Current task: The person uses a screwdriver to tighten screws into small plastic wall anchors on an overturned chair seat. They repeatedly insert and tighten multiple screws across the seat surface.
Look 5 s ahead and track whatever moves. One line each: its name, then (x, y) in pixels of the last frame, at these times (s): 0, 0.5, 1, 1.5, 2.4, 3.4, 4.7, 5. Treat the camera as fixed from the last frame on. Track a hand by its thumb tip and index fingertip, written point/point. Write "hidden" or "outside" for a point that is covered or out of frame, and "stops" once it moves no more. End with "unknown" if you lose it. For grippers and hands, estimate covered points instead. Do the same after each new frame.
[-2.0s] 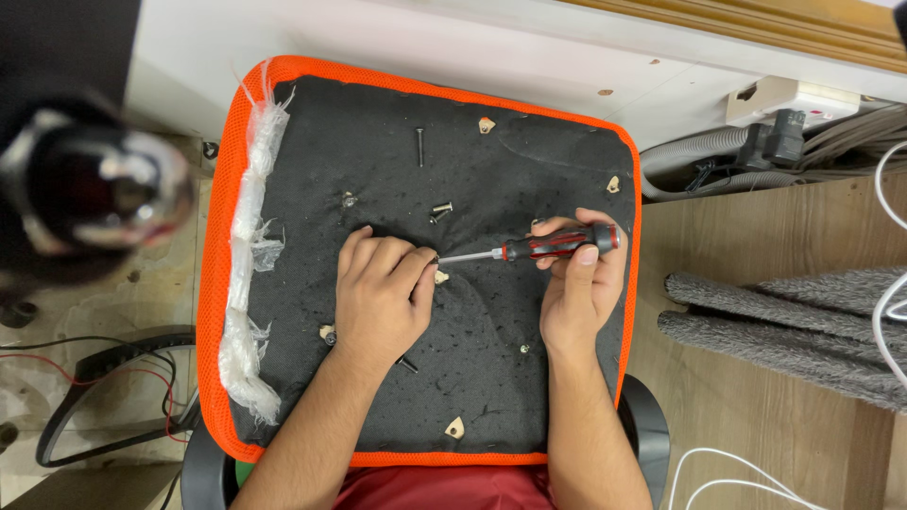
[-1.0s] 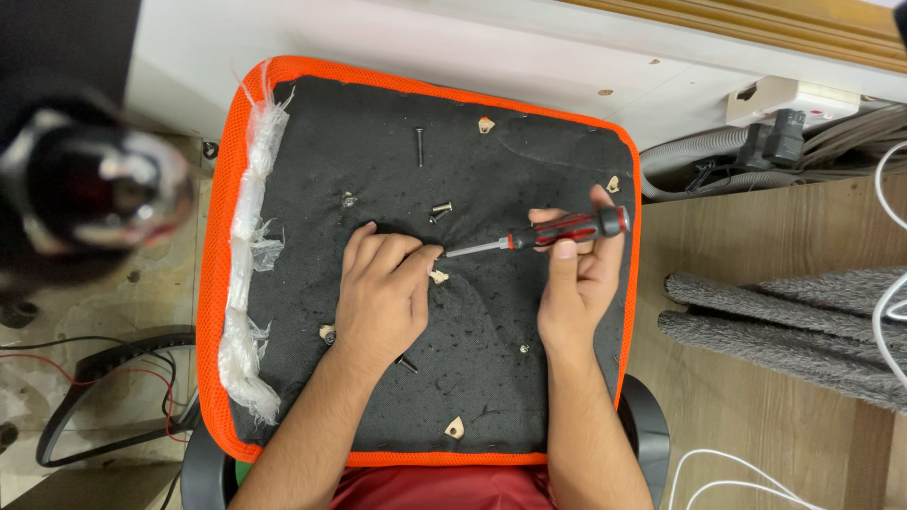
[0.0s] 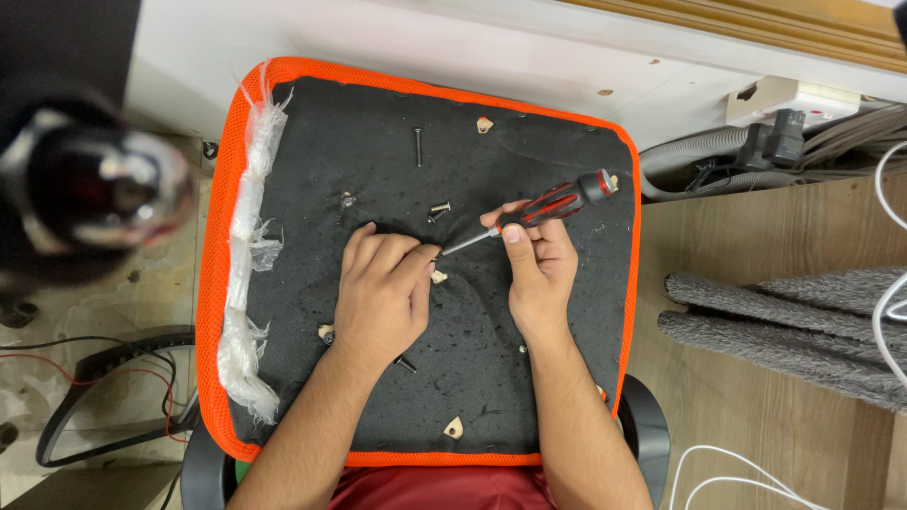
red and black screwdriver: (541, 210) (536, 210) (536, 212) (540, 216) (541, 234) (537, 252) (533, 260) (534, 267)
right hand: (508, 227)/(507, 213) (502, 235)/(492, 211) (504, 238)/(493, 209) (506, 242)/(497, 213) (498, 250)/(498, 227) (487, 265)/(491, 237) (496, 269)/(483, 242) (485, 270)/(485, 253)

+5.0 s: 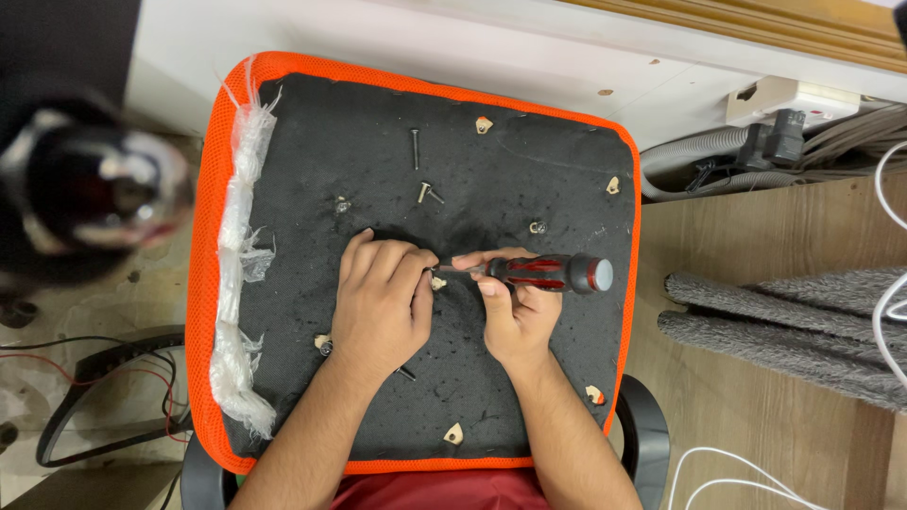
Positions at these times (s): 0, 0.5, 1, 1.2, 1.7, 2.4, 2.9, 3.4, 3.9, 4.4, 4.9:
red and black screwdriver: (534, 271) (548, 270) (543, 275) (548, 277) (549, 271) (544, 273) (543, 273) (548, 263) (538, 249) (546, 235) (545, 247)
left hand: (428, 273)/(433, 261) (429, 275)/(433, 261) (429, 273)/(434, 261) (431, 274)/(434, 260) (438, 278)/(433, 263) (441, 273)/(435, 261) stops
right hand: (484, 273)/(484, 256) (493, 273)/(504, 250) (493, 278)/(492, 260) (512, 287)/(502, 249) (510, 284)/(501, 243) (500, 277)/(487, 255) (497, 277)/(486, 254) (484, 268)/(473, 239) (465, 258)/(454, 257) (513, 260)/(502, 218) (503, 260)/(502, 241)

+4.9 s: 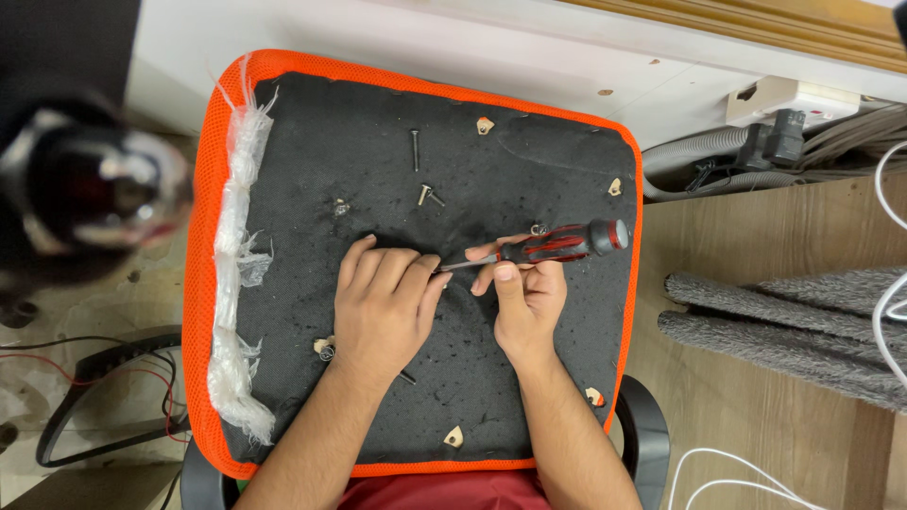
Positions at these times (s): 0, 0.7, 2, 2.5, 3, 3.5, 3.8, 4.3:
left hand: (447, 273)/(433, 261) (446, 273)/(435, 260) (446, 272)/(437, 258) (449, 272)/(438, 260) (446, 272)/(442, 241) (430, 274)/(428, 238) (424, 276)/(428, 240) (429, 277)/(433, 246)
right hand: (503, 261)/(501, 242) (504, 264)/(501, 241) (505, 261)/(510, 248) (512, 265)/(507, 230) (510, 267)/(508, 229) (491, 264)/(494, 230) (475, 261)/(465, 248) (458, 263)/(456, 260)

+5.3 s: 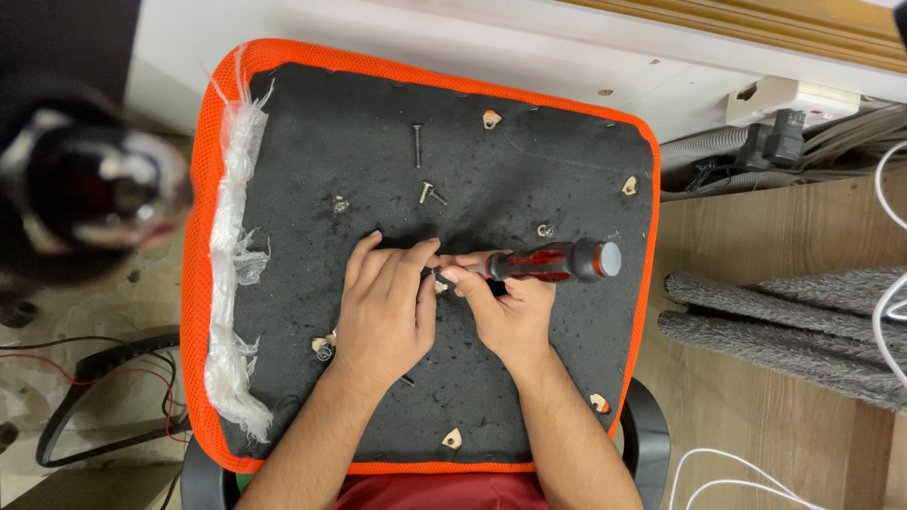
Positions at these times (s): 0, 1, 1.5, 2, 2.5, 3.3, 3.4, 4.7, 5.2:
red and black screwdriver: (536, 264) (544, 258) (547, 248) (539, 245) (544, 263) (529, 280) (527, 279) (499, 249) (514, 247)
black chair seat with orange trim: (425, 269) (421, 265) (417, 265) (419, 269) (419, 269) (398, 281) (396, 282) (415, 289) (417, 287)
left hand: (431, 277)/(433, 241) (436, 280)/(432, 242) (435, 283)/(430, 248) (428, 275)/(430, 254) (428, 274)/(429, 260) (410, 280)/(411, 270) (409, 280)/(408, 272) (419, 279)/(412, 248) (419, 280)/(412, 251)
right hand: (452, 266)/(453, 256) (452, 265)/(450, 257) (449, 269)/(446, 261) (450, 269)/(446, 258) (453, 272)/(448, 263) (438, 285)/(436, 277) (436, 283)/(434, 275) (435, 270)/(438, 261) (439, 268)/(444, 261)

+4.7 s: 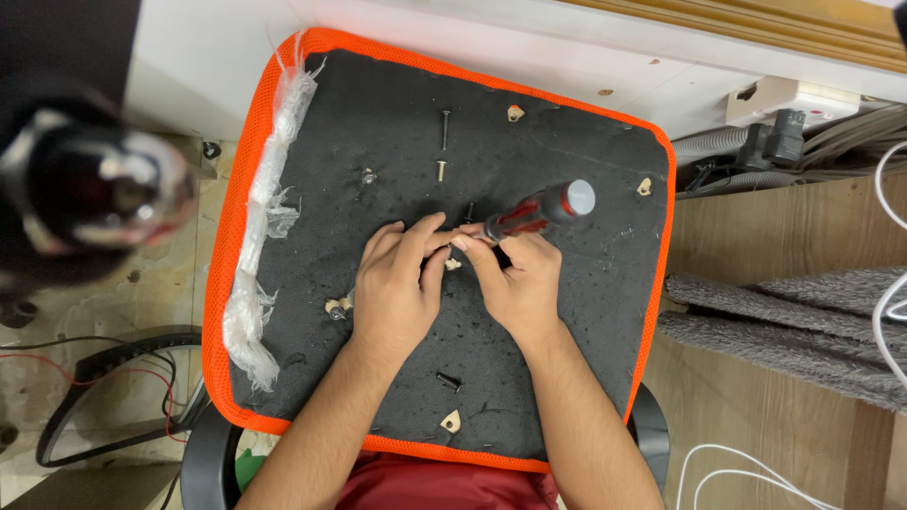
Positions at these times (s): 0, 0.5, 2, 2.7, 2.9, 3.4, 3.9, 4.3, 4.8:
red and black screwdriver: (524, 218) (539, 216) (536, 217) (546, 224) (537, 236) (549, 209) (570, 209) stops
left hand: (444, 248)/(439, 215) (444, 249)/(439, 218) (448, 248)/(442, 226) (448, 248)/(444, 228) (447, 249)/(444, 227) (458, 250)/(451, 238) stops
right hand: (461, 238)/(464, 229) (464, 236)/(470, 230) (465, 236)/(464, 227) (470, 238)/(469, 229) (462, 242)/(464, 236) (466, 240)/(476, 234) (546, 228)/(533, 184) (524, 223)/(526, 211) (528, 221)/(525, 201)

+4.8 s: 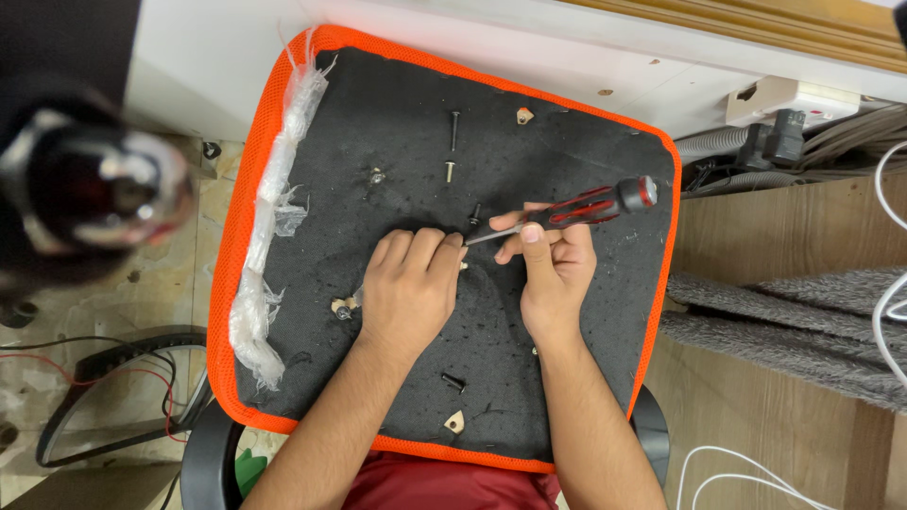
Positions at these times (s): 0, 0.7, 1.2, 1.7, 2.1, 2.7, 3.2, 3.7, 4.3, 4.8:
left hand: (462, 252)/(455, 239) (466, 254)/(455, 238) (458, 251)/(454, 236) (456, 252)/(454, 236) (473, 257)/(476, 232) (482, 249)/(491, 229) (481, 246)/(488, 225) stops
right hand: (530, 223)/(528, 204) (525, 219)/(532, 208) (524, 224)/(525, 211) (523, 228)/(530, 226) (524, 230)/(529, 227) (561, 240)/(539, 198) (546, 224)/(540, 216) (537, 227)/(532, 209) (530, 222)/(535, 214) (532, 221)/(534, 209)

